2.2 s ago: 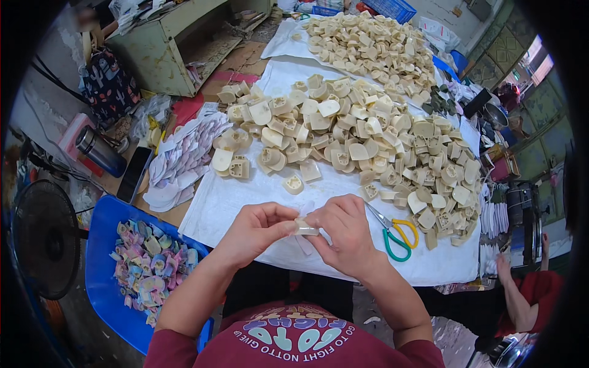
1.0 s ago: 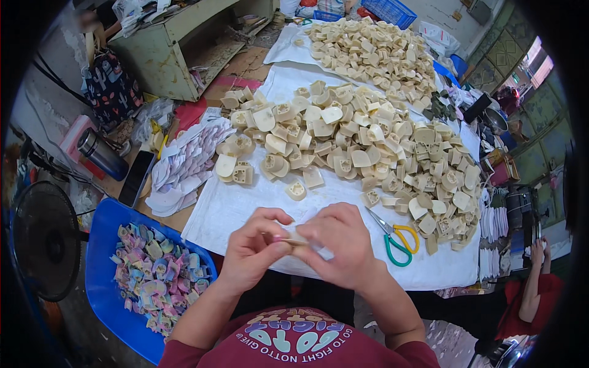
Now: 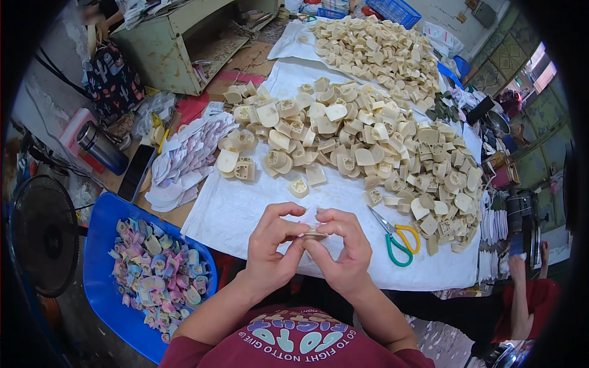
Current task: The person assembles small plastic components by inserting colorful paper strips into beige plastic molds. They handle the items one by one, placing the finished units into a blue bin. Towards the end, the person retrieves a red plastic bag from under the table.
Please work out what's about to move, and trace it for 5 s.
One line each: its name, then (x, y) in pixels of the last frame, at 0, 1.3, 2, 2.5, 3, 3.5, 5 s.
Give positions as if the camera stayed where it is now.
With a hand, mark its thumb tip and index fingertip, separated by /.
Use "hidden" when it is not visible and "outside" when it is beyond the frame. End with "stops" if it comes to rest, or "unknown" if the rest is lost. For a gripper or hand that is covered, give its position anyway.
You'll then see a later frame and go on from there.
pink and purple glitter strip: (306, 236) (306, 228) (300, 226) (307, 240) (298, 249) (311, 236) (308, 228)
left hand: (303, 238)/(306, 228) (289, 216)/(304, 197) (301, 236)/(307, 194) (315, 260)/(300, 189) (295, 255)/(305, 225) (315, 235)/(301, 217) (311, 246)/(308, 232)
right hand: (310, 241)/(318, 226) (311, 229)/(299, 208) (308, 250)/(305, 215) (322, 229)/(308, 215) (316, 235)/(307, 229) (324, 217)/(313, 208) (321, 230)/(315, 228)

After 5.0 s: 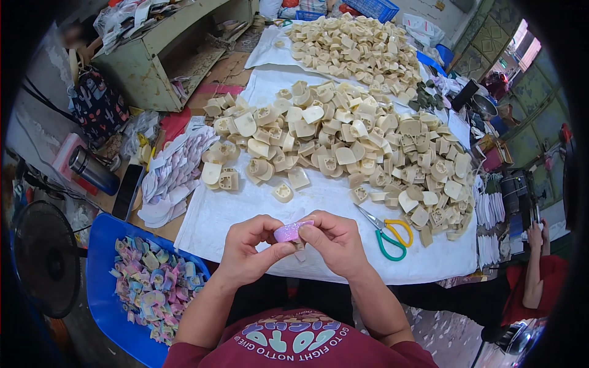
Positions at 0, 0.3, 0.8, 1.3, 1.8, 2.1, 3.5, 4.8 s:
beige plastic heel mold: (292, 236) (292, 235) (289, 226) (282, 229) (134, 264) hidden hidden hidden
pink and purple glitter strip: (290, 231) (289, 231) (283, 219) (279, 222) (133, 260) hidden hidden hidden
beige plastic heel mold: (283, 193) (283, 193) (283, 193) (283, 193) (283, 193) (283, 193) (290, 245) (294, 237)
pink and purple glitter strip: (300, 255) (300, 255) (300, 255) (300, 255) (289, 235) (270, 245) (276, 219) (293, 241)
left hand: (294, 248)/(290, 235) (291, 247)/(287, 234) (282, 233)/(282, 224) (277, 237)/(278, 228) (142, 267)/(137, 263) (263, 247)/(277, 251) (260, 210)/(276, 201) (279, 236)/(289, 230)
right hand: (302, 232)/(297, 231) (303, 234)/(296, 234) (300, 222)/(293, 219) (294, 233)/(293, 234) (293, 244)/(297, 237) (287, 257)/(287, 248) (303, 250)/(304, 232) (306, 247)/(305, 232)

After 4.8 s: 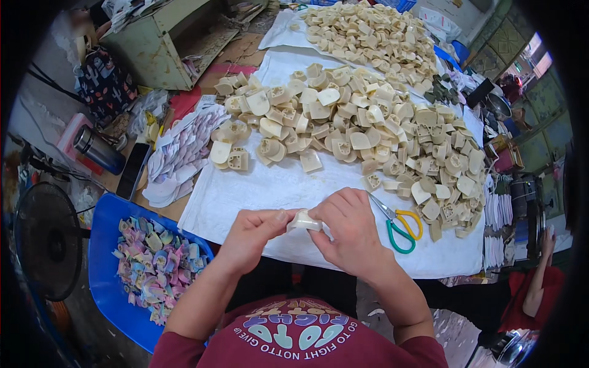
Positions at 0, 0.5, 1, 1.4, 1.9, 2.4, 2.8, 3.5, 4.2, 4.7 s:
beige plastic heel mold: (305, 221) (301, 230) (309, 223) (310, 220) (300, 236) (295, 216) (301, 223) (295, 207) (290, 216) (305, 217)
pink and purple glitter strip: (305, 225) (300, 233) (299, 209) (301, 211) (318, 227) (298, 212) (289, 212) (290, 219) (298, 219) (298, 214)
left hand: (288, 220)/(299, 214) (298, 225)/(308, 204) (295, 214)/(304, 207) (297, 217)/(298, 212) (291, 247)/(296, 241) (291, 228)/(296, 220) (303, 221)/(297, 210) (279, 197)/(302, 185) (284, 200)/(284, 177) (299, 230)/(287, 179)
right hand: (316, 232)/(316, 217) (307, 234)/(307, 224) (308, 225)/(312, 214) (304, 231)/(311, 218) (331, 227)/(317, 206) (307, 230)/(308, 217) (311, 221)/(311, 216) (309, 228)/(310, 208) (289, 230)/(287, 200) (304, 233)/(295, 199)

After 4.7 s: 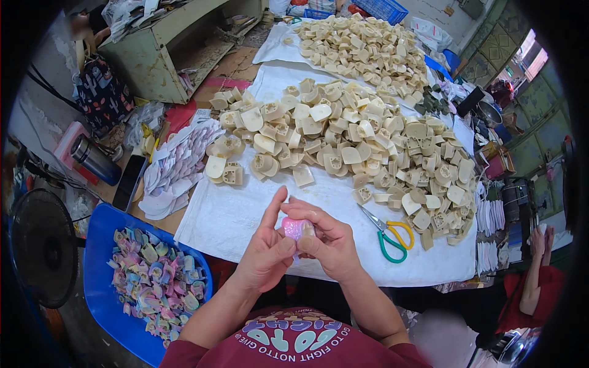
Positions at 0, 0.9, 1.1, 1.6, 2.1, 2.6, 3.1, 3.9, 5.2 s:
beige plastic heel mold: (299, 231) (305, 236) (307, 231) (298, 224) (290, 220) (284, 234) (273, 246) (270, 252) hidden
pink and purple glitter strip: (293, 228) (301, 247) (307, 242) (298, 237) (289, 213) (287, 226) (272, 236) (266, 248) hidden
left hand: (294, 244)/(281, 194) (304, 249)/(304, 215) (308, 237)/(306, 208) (304, 229)/(297, 207) (282, 217)/(296, 216) (272, 210)/(294, 218) (259, 221)/(279, 226) (257, 239)/(276, 243) (146, 278)/(135, 278)
right hand: (298, 246)/(290, 214) (317, 221)/(304, 222) (321, 214)/(307, 213) (307, 220)/(300, 209) (296, 235)/(300, 203) (292, 242)/(288, 216) (281, 259)/(274, 229) (267, 264)/(261, 246) (262, 250)/(253, 239)

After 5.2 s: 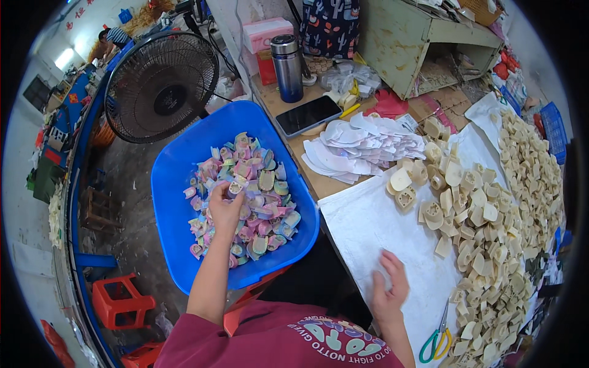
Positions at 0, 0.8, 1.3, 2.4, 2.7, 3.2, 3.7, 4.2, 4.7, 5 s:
lilac glitter-wrapped heel mold: (236, 188) (290, 242) (306, 238) (300, 248) (225, 221) hidden hidden hidden hidden hidden
red plastic stool: (241, 308) (241, 308) (241, 308) (241, 308) (241, 308) (241, 308) (252, 338) (210, 350) stops
left hand: (242, 194)/(231, 185) (292, 258)/(290, 224) (301, 260)/(299, 229) (299, 262)/(298, 250) (246, 241)/(234, 223) (319, 272)/(304, 244) (296, 364)/(275, 348) (291, 353)/(278, 334) (290, 305)/(284, 292) (300, 284)/(299, 272)
right hand: (375, 274)/(380, 260) (303, 234)/(299, 248) (321, 236)/(312, 239) (309, 244)/(302, 244) (368, 255)/(373, 232) (359, 280)/(364, 261) (369, 267)/(367, 259) (373, 267)/(370, 260) (344, 290)/(348, 279) (368, 223)/(375, 211)

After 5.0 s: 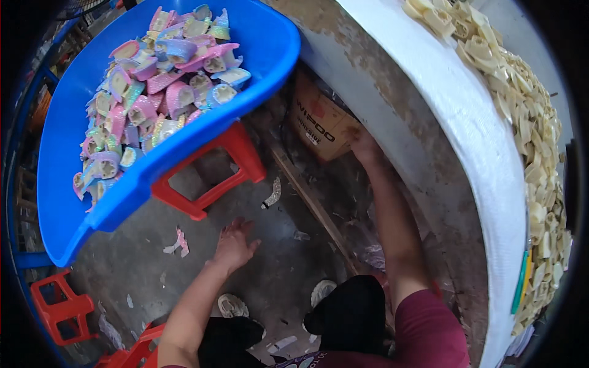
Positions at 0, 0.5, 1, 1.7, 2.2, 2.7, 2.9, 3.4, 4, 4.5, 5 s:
WIPOO cardboard box: (324, 121) (332, 148) (317, 143) (327, 143) (324, 149) (324, 167) (324, 167) (321, 162) (348, 137) stops
crumpled translucent bags with smiley print: hidden (321, 135) (309, 138) (325, 143) (314, 158) (316, 173) (321, 175) (329, 172) (364, 125) stops
left hand: (257, 243)/(252, 223) (325, 181)/(321, 165) (316, 168)/(315, 150) (328, 193)/(325, 170) (326, 214)/(327, 193) (330, 190)/(325, 171) (321, 186)/(314, 154) (322, 190)/(314, 166) (320, 171)/(316, 146) (285, 202)/(284, 187) (287, 213)/(289, 198)
right hand: (351, 135)/(359, 119) (316, 206)/(316, 196) (332, 186)/(329, 177) (387, 236)/(395, 228) (323, 156)/(324, 141) (333, 149)/(334, 142) (320, 177)/(315, 170) (342, 223)/(335, 194) (376, 155)/(388, 132) (402, 247)/(408, 241) (395, 237)/(398, 237)

